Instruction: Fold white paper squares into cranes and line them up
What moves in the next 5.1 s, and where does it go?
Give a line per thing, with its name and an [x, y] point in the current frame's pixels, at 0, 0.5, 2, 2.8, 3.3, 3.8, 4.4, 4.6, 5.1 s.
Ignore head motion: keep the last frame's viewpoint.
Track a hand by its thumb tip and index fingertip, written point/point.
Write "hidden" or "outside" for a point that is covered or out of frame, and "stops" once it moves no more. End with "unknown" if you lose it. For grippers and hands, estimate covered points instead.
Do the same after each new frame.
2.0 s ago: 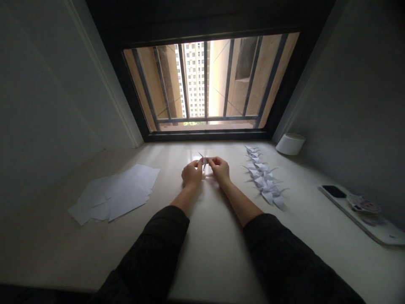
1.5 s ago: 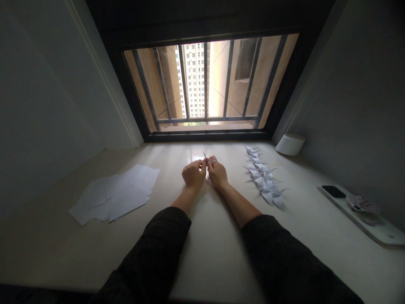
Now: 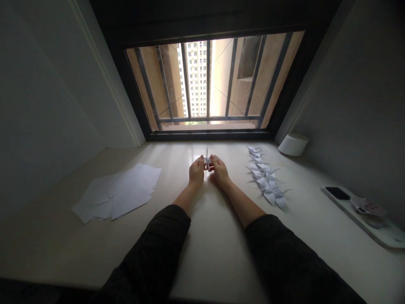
left hand: [202, 156]/[206, 166] [200, 155]/[205, 166] [200, 156]/[210, 165] [210, 163]/[208, 155] [212, 164]/[210, 157] [213, 164]/[211, 158] stops
right hand: [212, 155]/[209, 163] [212, 155]/[209, 162] [213, 158]/[210, 154] [212, 160]/[210, 156] [212, 161]/[210, 154] [214, 162]/[210, 156] [216, 161]/[212, 159] [216, 162]/[212, 161] [219, 156]/[215, 162]

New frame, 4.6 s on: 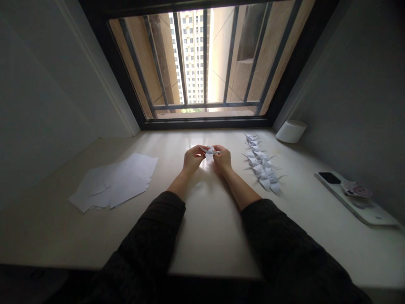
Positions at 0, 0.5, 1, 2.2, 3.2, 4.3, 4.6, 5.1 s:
white paper crane: [210, 153] [209, 152] [201, 149] [201, 150] [199, 147] [215, 147] [259, 141] [256, 148]
left hand: [209, 154]/[209, 150] [206, 153]/[207, 149] [197, 150]/[198, 144] [196, 151]/[199, 145] [195, 148]/[195, 142] [207, 151]/[203, 140] [209, 156]/[208, 152] [209, 154]/[209, 154]
right hand: [213, 150]/[209, 150] [216, 144]/[212, 150] [207, 147]/[203, 156] [199, 155]/[199, 155] [201, 156]/[202, 153] [225, 144]/[226, 144] [263, 138]/[265, 138] [258, 144]/[259, 144]

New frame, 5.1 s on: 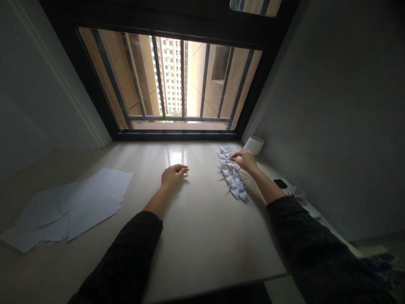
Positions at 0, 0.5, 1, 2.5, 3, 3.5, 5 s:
white paper square: hidden hidden hidden [100, 187] [101, 189] [102, 187] [180, 173]
left hand: [187, 169]/[188, 168] [187, 168]/[187, 169] [187, 168]/[187, 169] [120, 192]/[99, 183] [113, 199]/[93, 193] [115, 196]/[97, 187] [177, 180]/[173, 169]
right hand: [230, 158]/[231, 158] [227, 159]/[227, 159] [231, 155]/[231, 154] [185, 185]/[184, 181] [185, 185]/[183, 182] [184, 186]/[182, 182] [188, 172]/[190, 175]

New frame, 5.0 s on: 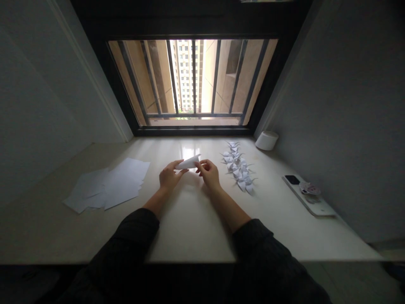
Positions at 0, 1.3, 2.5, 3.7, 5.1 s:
white paper square: [189, 163] [194, 157] stops
left hand: [187, 169]/[183, 160] [180, 161]/[182, 161] [180, 161]/[177, 155] [186, 160]/[186, 156] [187, 159]/[184, 155]
right hand: [196, 162]/[198, 165] [209, 159]/[209, 160] [203, 161]/[206, 165] [204, 160]/[208, 163] [204, 159]/[206, 158]

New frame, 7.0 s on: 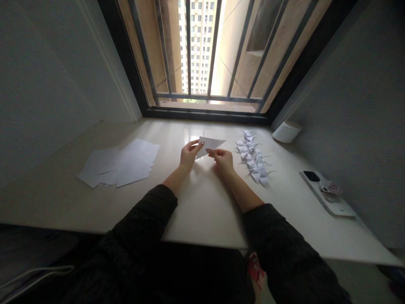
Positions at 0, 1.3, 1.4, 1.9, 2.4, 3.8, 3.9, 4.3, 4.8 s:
white paper square: [208, 145] [205, 144] [206, 143] [202, 139] [204, 140] [207, 143] [206, 143] [209, 146] [213, 149]
left hand: [203, 143]/[202, 142] [202, 149]/[199, 151] [199, 145]/[196, 144] [206, 147]/[206, 150] [194, 141]/[194, 145] [200, 144]/[199, 140] [201, 145]/[199, 140] [199, 146]/[199, 146] [205, 151]/[207, 148]
right hand: [208, 149]/[209, 156] [217, 146]/[216, 148] [217, 146]/[217, 148] [211, 146]/[212, 148] [214, 146]/[215, 145] [218, 144]/[218, 143] [217, 145]/[217, 143] [220, 143]/[218, 148] [219, 146]/[220, 141]

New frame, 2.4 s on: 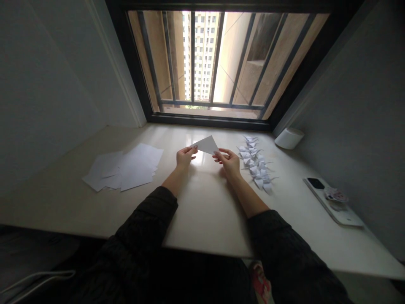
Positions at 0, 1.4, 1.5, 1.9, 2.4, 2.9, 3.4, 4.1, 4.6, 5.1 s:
white paper square: [207, 145] [210, 148] [209, 149] [212, 151] [216, 155] [213, 151] [203, 148] [208, 148] [209, 145] [211, 144]
left hand: [198, 146]/[197, 150] [203, 149]/[202, 145] [204, 151]/[202, 146] [202, 151]/[202, 151] [208, 156]/[210, 154] [200, 152]/[203, 151] [194, 147]/[193, 146] [196, 146]/[195, 149] [195, 143]/[195, 148] [199, 145]/[196, 146]
right hand: [217, 152]/[218, 150] [221, 150]/[221, 148] [220, 150]/[220, 148] [223, 148]/[221, 153] [222, 151]/[223, 147] [224, 152]/[223, 148] [215, 154]/[217, 150] [225, 148]/[222, 150] stops

